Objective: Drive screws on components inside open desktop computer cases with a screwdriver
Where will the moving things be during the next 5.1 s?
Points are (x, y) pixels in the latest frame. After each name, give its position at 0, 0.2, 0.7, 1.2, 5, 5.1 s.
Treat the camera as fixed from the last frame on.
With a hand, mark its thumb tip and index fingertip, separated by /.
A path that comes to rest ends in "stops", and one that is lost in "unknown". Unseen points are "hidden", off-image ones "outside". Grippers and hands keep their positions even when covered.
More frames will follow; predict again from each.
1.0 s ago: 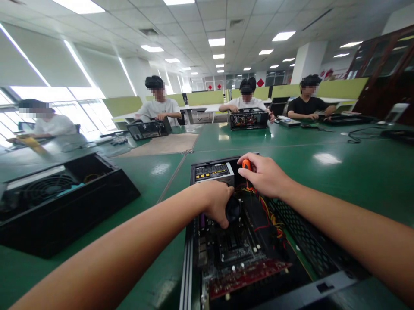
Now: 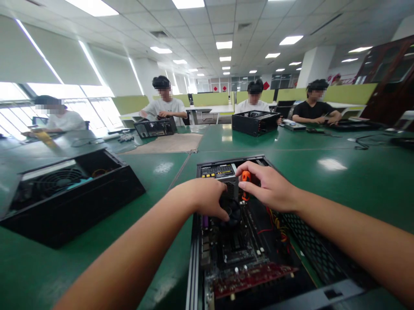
orange-handled screwdriver: (246, 179) (243, 182) (240, 186) (240, 183) hidden (353, 246)
left hand: (229, 221)/(228, 195) (224, 186)/(213, 193) (211, 180)/(201, 196) (208, 180)/(199, 196) (299, 290)/(276, 298) (298, 300)/(268, 308)
right hand: (241, 184)/(237, 178) (238, 189)/(234, 183) (234, 192)/(233, 186) (240, 190)/(233, 181) unknown

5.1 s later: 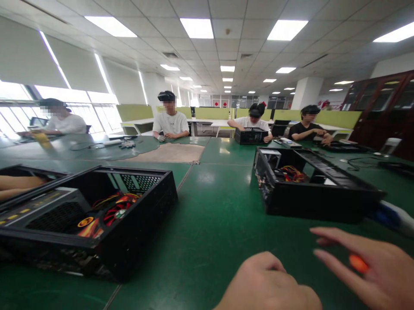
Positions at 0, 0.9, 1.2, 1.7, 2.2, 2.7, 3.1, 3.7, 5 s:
orange-handled screwdriver: (358, 263) hidden hidden (302, 204) (299, 205) (292, 203) (285, 226) (281, 224) hidden
black computer case with blue motherboard and silver power supply: (310, 185) (298, 193) (300, 209) (306, 252) stops
left hand: outside (238, 237)/(227, 280) (234, 231)/(225, 269) (256, 255)/(247, 273) (254, 261)/(250, 273) (260, 267)/(256, 263) (258, 261)/(252, 261) (259, 259)/(253, 259) unknown
right hand: (316, 241)/(309, 223) (269, 210)/(266, 201) unknown

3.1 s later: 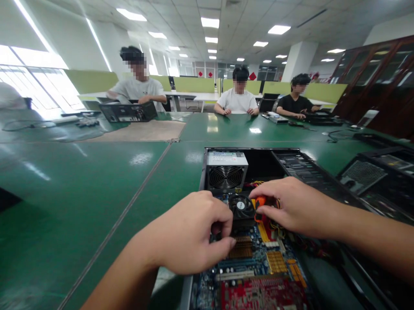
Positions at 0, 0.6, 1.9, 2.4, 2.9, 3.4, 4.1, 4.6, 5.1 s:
orange-handled screwdriver: (261, 203) (257, 201) hidden (274, 227) (143, 248) (206, 232) (299, 209) (297, 256) (272, 247)
black computer case with blue motherboard and silver power supply: (278, 228) (278, 228) (278, 228) (199, 208) (77, 174) stops
black computer case with dark motherboard and mesh side: (378, 185) (378, 185) (378, 185) (378, 185) (378, 185) (378, 185) (323, 199) (291, 231) (250, 242)

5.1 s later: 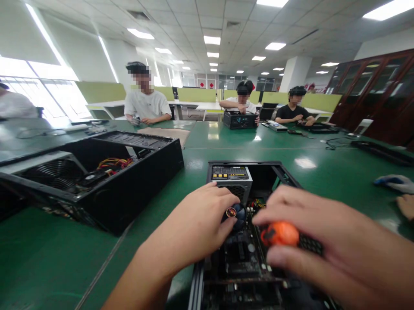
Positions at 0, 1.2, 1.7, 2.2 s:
orange-handled screwdriver: (279, 234) (262, 191) (258, 191) (234, 205)
left hand: (234, 220)/(241, 212) (239, 205)/(221, 220) (239, 204)/(220, 219) (223, 208)/(204, 211)
right hand: (268, 221)/(255, 212) (262, 193)/(251, 187) (255, 196)/(247, 184) (238, 207)/(225, 205)

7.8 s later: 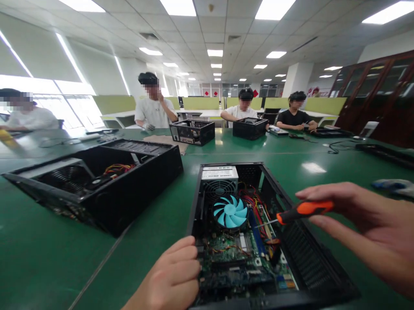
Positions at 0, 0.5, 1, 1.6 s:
orange-handled screwdriver: hidden (254, 214) (248, 221) (211, 225)
black computer case with turquoise fan: (259, 237) (248, 238) stops
left hand: (212, 308)/(195, 309) (205, 296)/outside (192, 299)/outside (205, 296)/outside

